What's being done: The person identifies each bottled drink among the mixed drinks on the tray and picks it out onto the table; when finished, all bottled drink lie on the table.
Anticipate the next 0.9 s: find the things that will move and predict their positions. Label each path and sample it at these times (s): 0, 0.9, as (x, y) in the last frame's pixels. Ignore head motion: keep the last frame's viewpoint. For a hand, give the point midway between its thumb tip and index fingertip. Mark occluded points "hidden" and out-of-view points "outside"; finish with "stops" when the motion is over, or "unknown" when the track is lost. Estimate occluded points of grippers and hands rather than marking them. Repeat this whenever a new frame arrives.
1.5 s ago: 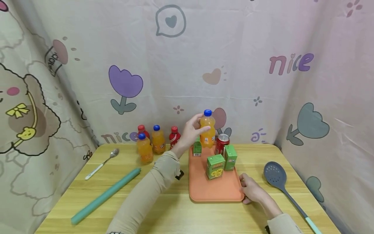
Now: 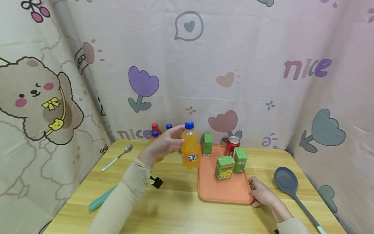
orange soda bottle with blue cap: (190, 146) (174, 143)
left hand: (183, 134) (170, 136)

